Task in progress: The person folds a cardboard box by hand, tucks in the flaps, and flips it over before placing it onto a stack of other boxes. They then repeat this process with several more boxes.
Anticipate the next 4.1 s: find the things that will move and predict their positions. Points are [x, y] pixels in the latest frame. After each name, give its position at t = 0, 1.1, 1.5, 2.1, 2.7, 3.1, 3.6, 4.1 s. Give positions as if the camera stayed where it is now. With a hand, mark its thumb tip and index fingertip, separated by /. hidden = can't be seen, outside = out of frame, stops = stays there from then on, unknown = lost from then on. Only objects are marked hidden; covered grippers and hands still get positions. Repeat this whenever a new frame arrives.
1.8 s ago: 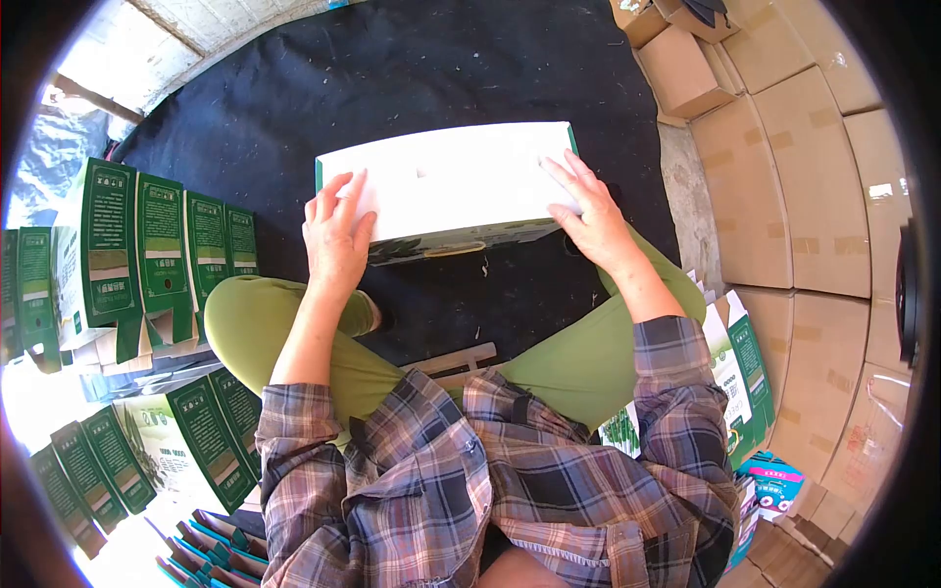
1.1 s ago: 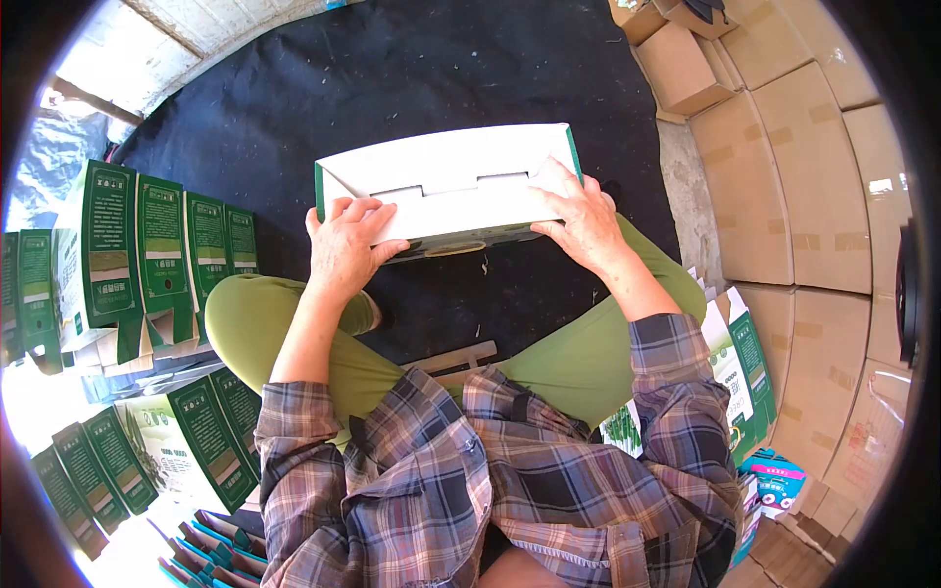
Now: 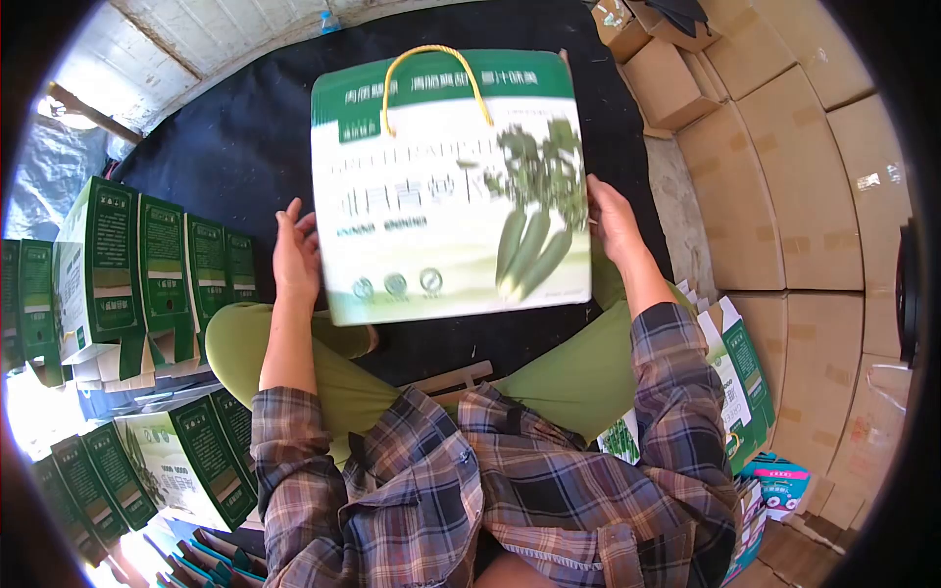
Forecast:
green and white radish gift box: [450, 188] [456, 214] [450, 211] [447, 214] [442, 207] [447, 208] stops
left hand: [287, 207]/[311, 201] [368, 249]/[349, 201] [375, 264]/[363, 211] [380, 261]/[363, 216] [361, 238]/[359, 201] [389, 262]/[388, 209] [387, 267]/[391, 223] [408, 265]/[405, 218]
right hand: [587, 175]/[573, 182] [565, 216]/[565, 215] [559, 211]/[556, 189] [536, 192]/[535, 182] [533, 220]/[529, 169] [532, 230]/[519, 185] [533, 241]/[516, 200] [531, 243]/[511, 187]

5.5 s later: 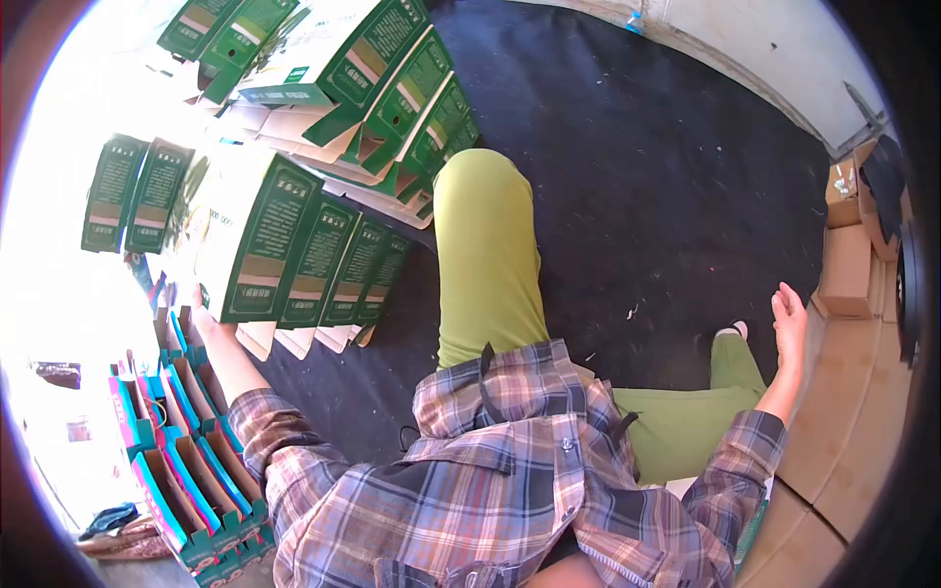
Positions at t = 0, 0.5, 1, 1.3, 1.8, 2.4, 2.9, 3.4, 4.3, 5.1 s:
green and white radish gift box: [247, 235] [327, 223] stops
green and white radish gift box: [764, 512] [764, 512] [713, 538] [715, 538] [725, 537] [770, 564] [840, 497] hidden [777, 258] [767, 243]
left hand: [192, 280]/[207, 264] [214, 194]/[189, 200] [633, 224]/[652, 211] [617, 242]/[633, 231] [610, 256]/[626, 247] [615, 253]/[631, 244] [617, 244]/[632, 236] [584, 134]/[591, 121] [600, 177]/[590, 161] [597, 165]/[592, 157]
right hand: [777, 293]/[782, 281] [761, 409]/[766, 405] [650, 507]/[681, 504] [653, 505]/[678, 496] [678, 492]/[692, 476] [774, 546]/[778, 541] unknown

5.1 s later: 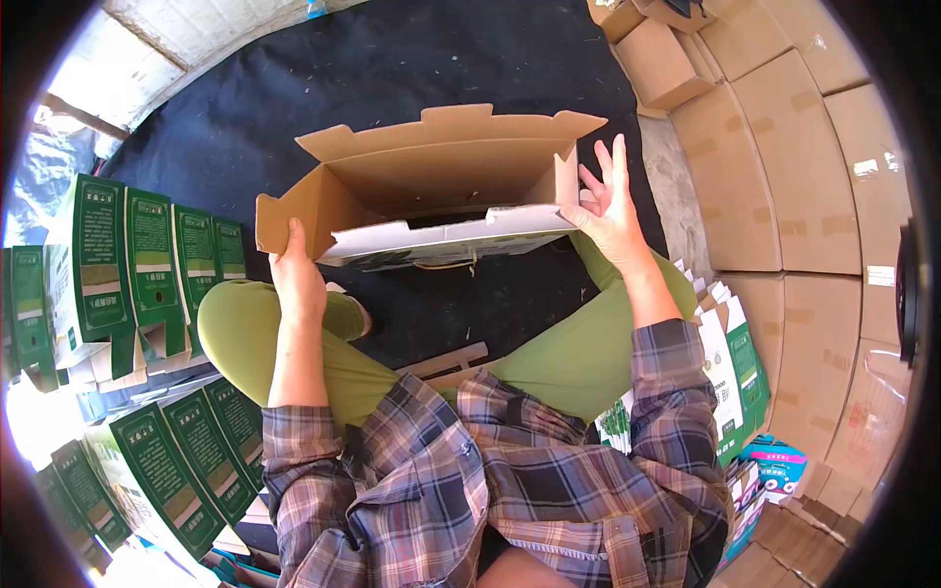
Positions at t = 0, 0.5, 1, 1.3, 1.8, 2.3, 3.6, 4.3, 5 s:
green and white radish gift box: [434, 194] [434, 192] [439, 189] [434, 193] [439, 201] [438, 204] [446, 214] [448, 151] [451, 218]
left hand: [292, 214]/[293, 203] [291, 219]/[290, 206] [248, 214]/[230, 196] [286, 215]/[282, 148] [339, 245]/[343, 221] [248, 232]/[225, 202] [298, 203]/[280, 188] [269, 195]/[295, 174] [325, 222]/[333, 226]
right hand: [566, 205]/[622, 134] [610, 162]/[614, 128] [597, 168]/[594, 159] [588, 180]/[578, 169] [596, 181]/[591, 152] [567, 196]/[553, 176] [587, 161]/[579, 157] [610, 143]/[590, 148] [566, 219]/[556, 222]

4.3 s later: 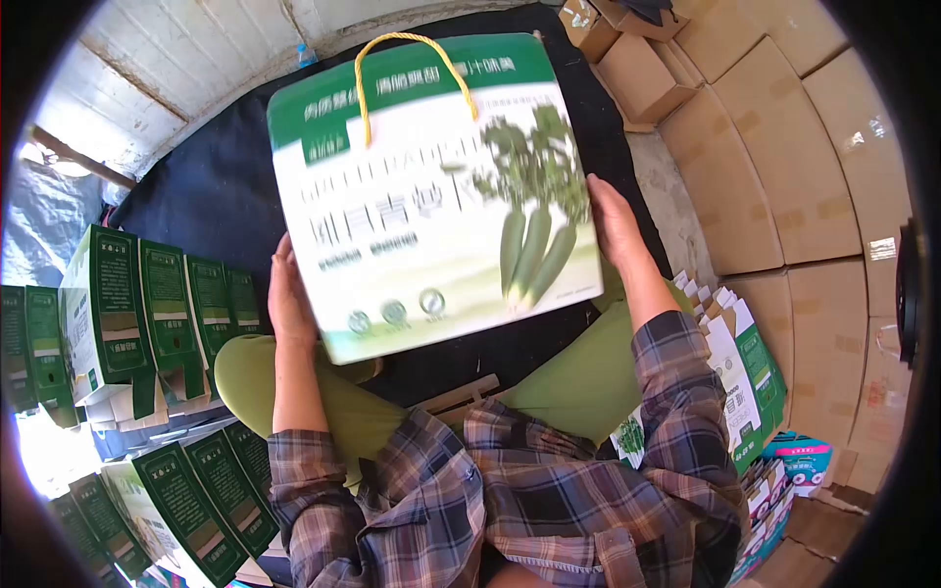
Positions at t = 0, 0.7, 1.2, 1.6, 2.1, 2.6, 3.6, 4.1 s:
green and white radish gift box: [437, 198] [448, 259] [449, 259] [448, 260] [446, 260] [442, 263] [434, 263] [382, 224]
left hand: [277, 249]/[299, 228] [331, 271]/[339, 274] [373, 299]/[343, 259] [377, 309]/[347, 259] [378, 307]/[354, 265] [376, 299]/[377, 259] [414, 320]/[403, 270] [351, 273]/[330, 251]
right hand: [590, 171]/[572, 178] [558, 248]/[550, 253] [561, 240]/[555, 237] [544, 245]/[549, 227] [528, 233]/[527, 229] [524, 291]/[507, 243] [521, 280]/[508, 227] [580, 187]/[578, 164]

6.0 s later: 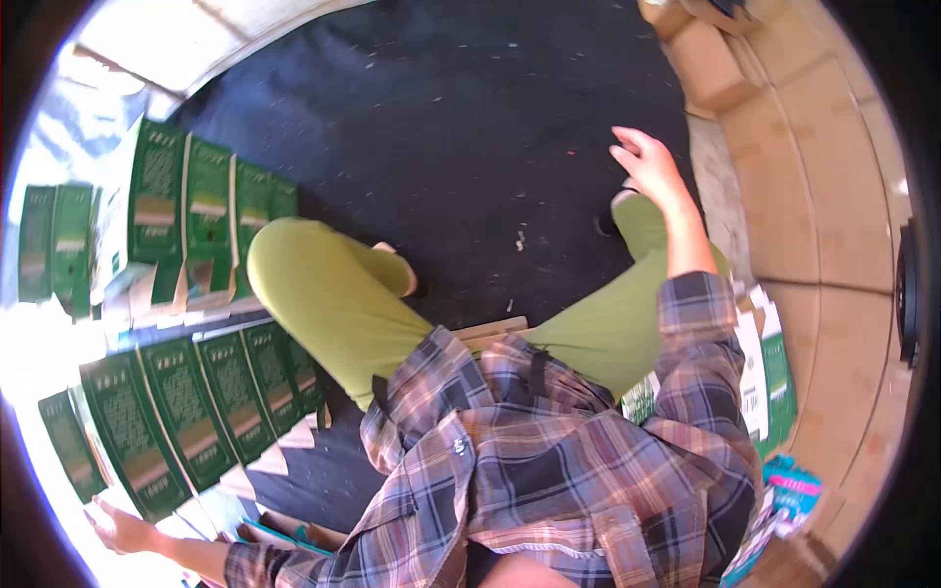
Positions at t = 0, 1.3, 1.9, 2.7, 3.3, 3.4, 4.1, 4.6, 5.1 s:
green and white radish gift box: [126, 437] hidden hidden [119, 409] stops
green and white radish gift box: [762, 375] [730, 388] [834, 370] [542, 114] [551, 129] [549, 129] [491, 121] [489, 111] [484, 119]
left hand: [91, 494]/[85, 505] [427, 219]/[435, 202] [427, 212]/[436, 195] [313, 153]/[322, 143] [395, 181]/[398, 163] [399, 185]/[406, 164] [303, 154]/[295, 143] [369, 135]/[332, 87] [416, 211]/[401, 149]
right hand: [613, 146]/[615, 125] [671, 373]/[684, 354] [861, 342]/[864, 333] [688, 118]/[685, 102] [610, 130]/[684, 116] [605, 135]/[677, 111] [631, 152]/[631, 112] [647, 180]/[632, 129] [624, 170]/[628, 117]

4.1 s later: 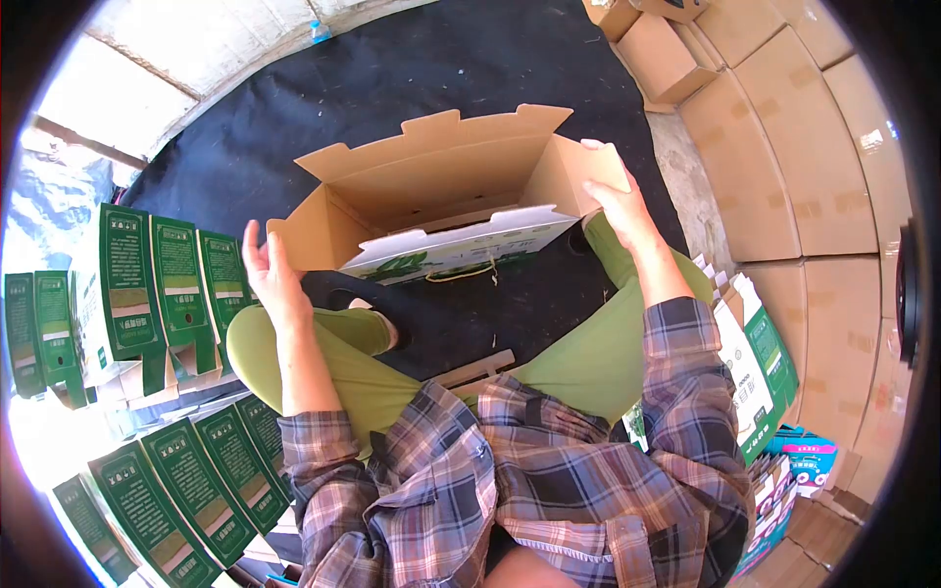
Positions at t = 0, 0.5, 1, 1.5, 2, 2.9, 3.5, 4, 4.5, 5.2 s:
green and white radish gift box: [445, 201] [444, 211] [441, 218] [434, 214] [442, 209] [444, 212] [456, 243] [454, 192] [459, 222] [454, 222]
left hand: [269, 233]/[259, 220] [330, 206]/[287, 163] [387, 279]/[363, 216] [294, 246]/[274, 220] [376, 237]/[357, 199] [405, 261]/[391, 231] [318, 220]/[345, 221] [324, 225]/[346, 228] [359, 244]/[350, 224] [369, 243]/[363, 221]
right hand: [589, 181]/[584, 140] [607, 211]/[587, 160] [584, 206]/[582, 148] [547, 205]/[541, 182] [546, 186]/[540, 167] [533, 232]/[519, 202] [564, 186]/[553, 208] [574, 184]/[566, 186] [565, 211]/[558, 203] [539, 218]/[541, 181]

